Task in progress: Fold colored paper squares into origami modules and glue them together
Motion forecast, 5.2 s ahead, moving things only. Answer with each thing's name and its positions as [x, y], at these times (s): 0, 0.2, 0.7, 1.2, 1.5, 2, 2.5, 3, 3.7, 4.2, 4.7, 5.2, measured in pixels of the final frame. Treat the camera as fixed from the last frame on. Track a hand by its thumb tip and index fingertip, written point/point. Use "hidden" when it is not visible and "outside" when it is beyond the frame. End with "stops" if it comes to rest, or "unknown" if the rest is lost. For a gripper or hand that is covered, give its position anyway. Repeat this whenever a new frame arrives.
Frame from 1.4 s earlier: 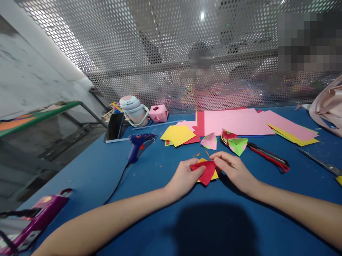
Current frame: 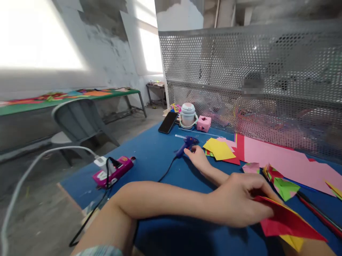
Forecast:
red and yellow origami piece: [289, 225] [295, 247] [216, 203] [210, 175] [217, 178] [218, 182] [218, 182] [217, 182] [220, 180] stops
blue hot glue gun: [188, 144] [189, 144] [208, 154] [250, 196] [245, 194] [242, 194] [246, 193] [244, 193] [247, 190] stops
left hand: [271, 209]/[281, 214] [279, 228]/[299, 236] [208, 194]/[213, 196] [209, 175]/[208, 172] [216, 177]/[218, 175] [217, 181]/[223, 180] [216, 182]/[223, 180] [216, 182]/[223, 181] [218, 181]/[224, 181] stops
right hand: [186, 150]/[189, 150] [180, 148]/[188, 150] [200, 164]/[199, 160] [243, 204]/[239, 202] [242, 200]/[243, 205] [240, 208]/[240, 209] [243, 203]/[247, 211] [240, 201]/[242, 209] [243, 198]/[246, 206] stops

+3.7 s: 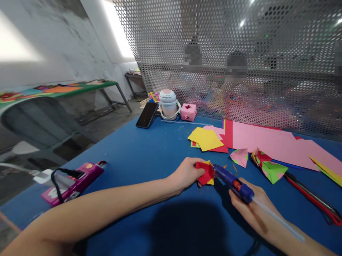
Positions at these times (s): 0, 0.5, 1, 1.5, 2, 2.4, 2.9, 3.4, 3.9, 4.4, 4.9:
red and yellow origami piece: [206, 173] [206, 172] [207, 172] [207, 173] [207, 172] [207, 173] [207, 172] [208, 170] [216, 195] [223, 220] [223, 217]
blue hot glue gun: [234, 183] [232, 182] [235, 183] [232, 182] [234, 182] [235, 183] [233, 182] [235, 171] [234, 174] stops
left hand: [205, 174]/[211, 172] [204, 174]/[211, 171] [205, 173]/[211, 171] [206, 173]/[211, 172] [205, 173]/[212, 170] [206, 173]/[212, 171] [206, 173]/[212, 170] [208, 172]/[209, 167] [218, 195]/[215, 189] [224, 212]/[220, 207] [222, 201]/[221, 207]
right hand: [231, 190]/[234, 198] [229, 190]/[233, 198] [231, 189]/[235, 198] [229, 189]/[233, 198] [231, 189]/[236, 198] [231, 188]/[237, 198] [231, 189]/[236, 200] [231, 179]/[231, 179] [240, 218]/[239, 211] [228, 206]/[229, 214] [229, 206]/[224, 208]

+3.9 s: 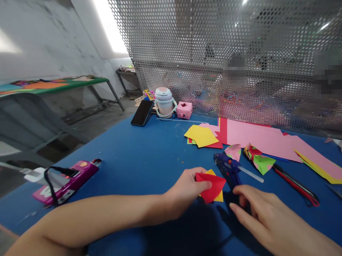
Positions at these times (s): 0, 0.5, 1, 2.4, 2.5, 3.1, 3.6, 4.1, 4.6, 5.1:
red and yellow origami piece: [212, 187] [218, 209] [219, 206] [218, 203] [217, 197] [216, 201] [216, 196] [210, 179] [204, 172] [205, 173]
blue hot glue gun: [228, 168] [228, 168] [228, 168] [228, 168] [228, 168] [228, 168] [228, 168] [229, 164] [229, 179] [230, 181]
left hand: [214, 186]/[212, 182] [220, 201]/[216, 197] [218, 192]/[217, 197] [215, 193]/[211, 192] [215, 190]/[209, 190] [220, 188]/[216, 187] [217, 183]/[212, 188] [210, 170]/[206, 174] [205, 163]/[202, 167] [204, 166]/[203, 168]
right hand: [234, 205]/[233, 200] [223, 196]/[225, 203] [225, 196]/[220, 198] [225, 194]/[215, 189] [224, 193]/[219, 179] [223, 189]/[222, 195] [230, 189]/[224, 192] [227, 171]/[222, 170] [226, 186]/[229, 192] [228, 187]/[230, 192]

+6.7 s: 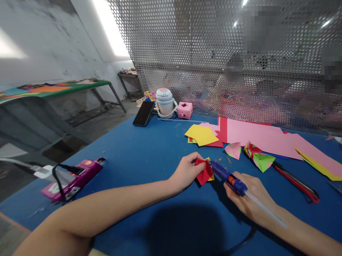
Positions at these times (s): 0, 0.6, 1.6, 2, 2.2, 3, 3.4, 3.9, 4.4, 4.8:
red and yellow origami piece: [205, 171] [205, 167] [207, 174] [213, 194] [217, 199] [216, 203] [218, 207] [215, 192] [213, 187] [213, 195]
blue hot glue gun: [228, 178] [233, 175] [229, 163] stops
left hand: [205, 164]/[204, 166] [205, 161]/[202, 163] [208, 166]/[202, 167] [215, 181]/[208, 183] [217, 186]/[211, 188] [215, 187]/[215, 192] [219, 191]/[218, 195] [212, 180]/[207, 179] [212, 179]/[204, 180] [219, 186]/[216, 187]
right hand: [227, 184]/[230, 190] [229, 181]/[233, 188] [228, 172]/[234, 174] [223, 189]/[222, 188] [223, 186]/[223, 191] [223, 188]/[222, 197] [224, 191]/[222, 194] [221, 188]/[223, 195] [221, 188]/[221, 187] [219, 190]/[220, 192]

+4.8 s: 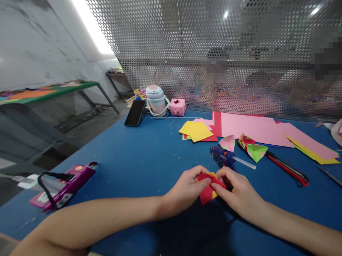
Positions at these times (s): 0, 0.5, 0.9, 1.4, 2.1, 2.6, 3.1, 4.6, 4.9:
red and yellow origami piece: [209, 188] [207, 186] [202, 170] [198, 163] [200, 167] [200, 168] [200, 167] [200, 166] [199, 164]
blue hot glue gun: [222, 156] [222, 156] [222, 156] [233, 157] [222, 173] [224, 173] [225, 172] [226, 172] [232, 159]
left hand: [214, 179]/[211, 180] [213, 179]/[210, 179] [207, 164]/[202, 164] [202, 158]/[199, 159] [203, 163]/[203, 164] [203, 163]/[203, 164] [201, 163]/[202, 163] [203, 161]/[201, 163] [203, 159]/[200, 160]
right hand: [214, 183]/[216, 185] [216, 178]/[218, 185] [232, 176]/[245, 180] [227, 165]/[223, 167] [222, 179]/[225, 185] [224, 178]/[227, 185] [225, 177]/[229, 185] [225, 178]/[231, 185] [227, 168]/[227, 170]

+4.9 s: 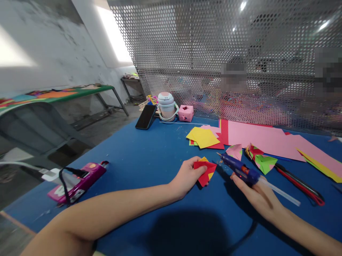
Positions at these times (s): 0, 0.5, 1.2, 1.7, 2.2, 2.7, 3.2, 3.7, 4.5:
red and yellow origami piece: [205, 171] [210, 185] [218, 200] [218, 202] [217, 205] [216, 205] [216, 211] [216, 204] [212, 198]
blue hot glue gun: [240, 169] [232, 168] stops
left hand: [209, 167]/[207, 167] [215, 179]/[211, 179] [217, 187]/[216, 190] [216, 188]/[218, 190] [220, 187]/[218, 192] [215, 193]/[215, 193] [214, 198]/[214, 203] [212, 191]/[211, 194] [211, 188]/[211, 189]
right hand: [233, 177]/[234, 180] [237, 196]/[244, 205] [226, 190]/[224, 193] [228, 192]/[223, 197] [226, 197]/[220, 200] [224, 194]/[221, 198] [222, 196]/[223, 205] [223, 194]/[219, 196] [227, 199]/[214, 189]

